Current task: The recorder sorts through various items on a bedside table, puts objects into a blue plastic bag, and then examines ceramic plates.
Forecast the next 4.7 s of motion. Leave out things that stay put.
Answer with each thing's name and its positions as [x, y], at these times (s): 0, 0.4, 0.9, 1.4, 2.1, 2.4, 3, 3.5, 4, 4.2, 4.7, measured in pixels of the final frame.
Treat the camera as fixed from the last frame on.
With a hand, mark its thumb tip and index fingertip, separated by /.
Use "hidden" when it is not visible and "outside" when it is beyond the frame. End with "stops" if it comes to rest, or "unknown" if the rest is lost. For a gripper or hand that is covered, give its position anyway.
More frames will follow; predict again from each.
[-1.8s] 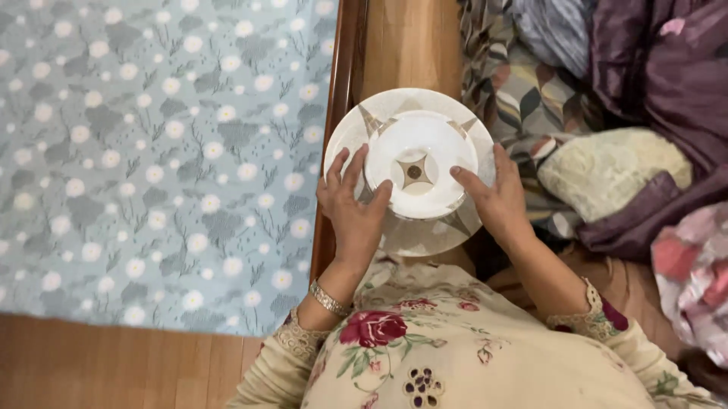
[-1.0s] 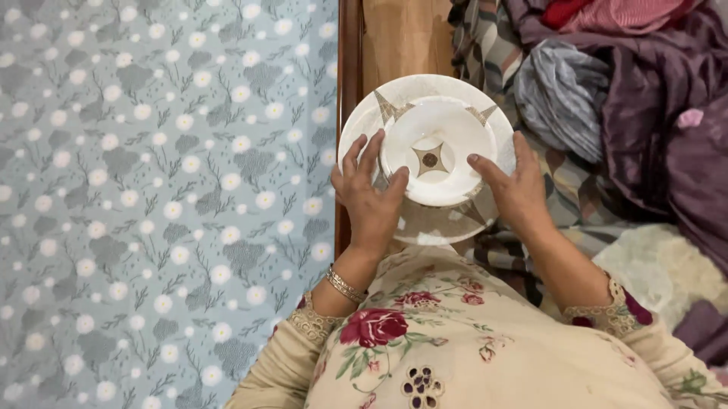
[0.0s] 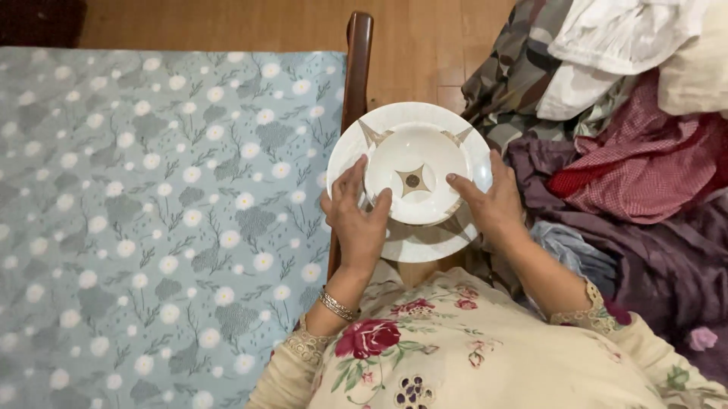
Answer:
white ceramic plate with stacked bowls: [409, 181] [400, 95] outside outside outside outside outside outside outside outside outside
left hand: [391, 194]/[366, 156] [379, 83]/[359, 43] outside outside outside outside outside outside outside outside outside
right hand: [452, 178]/[496, 151] [438, 73]/[458, 68] outside outside outside outside outside outside outside outside outside

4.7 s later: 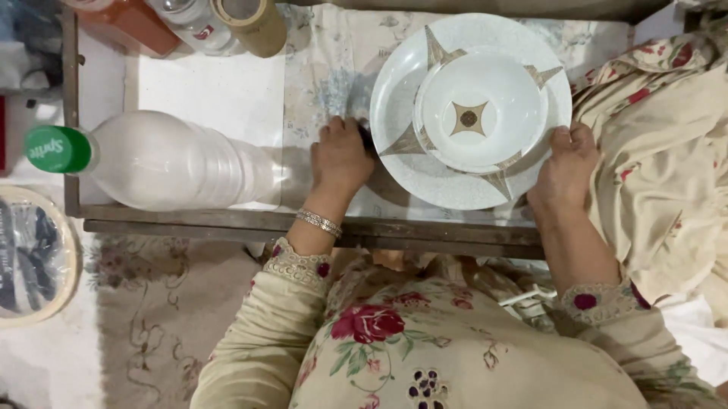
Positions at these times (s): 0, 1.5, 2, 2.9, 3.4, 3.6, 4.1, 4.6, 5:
white ceramic plate with stacked bowls: [471, 112] [427, 138] [427, 138] [427, 138] [427, 138] [427, 138] hidden hidden hidden
small black jar with silver rim: [364, 136] [305, 125] [305, 125] [305, 125] hidden hidden hidden hidden hidden
left hand: [367, 162]/[361, 134] [428, 194]/[447, 146] [444, 240]/[473, 204] outside outside outside outside outside outside
right hand: [559, 125]/[551, 124] [463, 187]/[474, 165] [465, 235]/[488, 207] outside outside outside outside outside outside

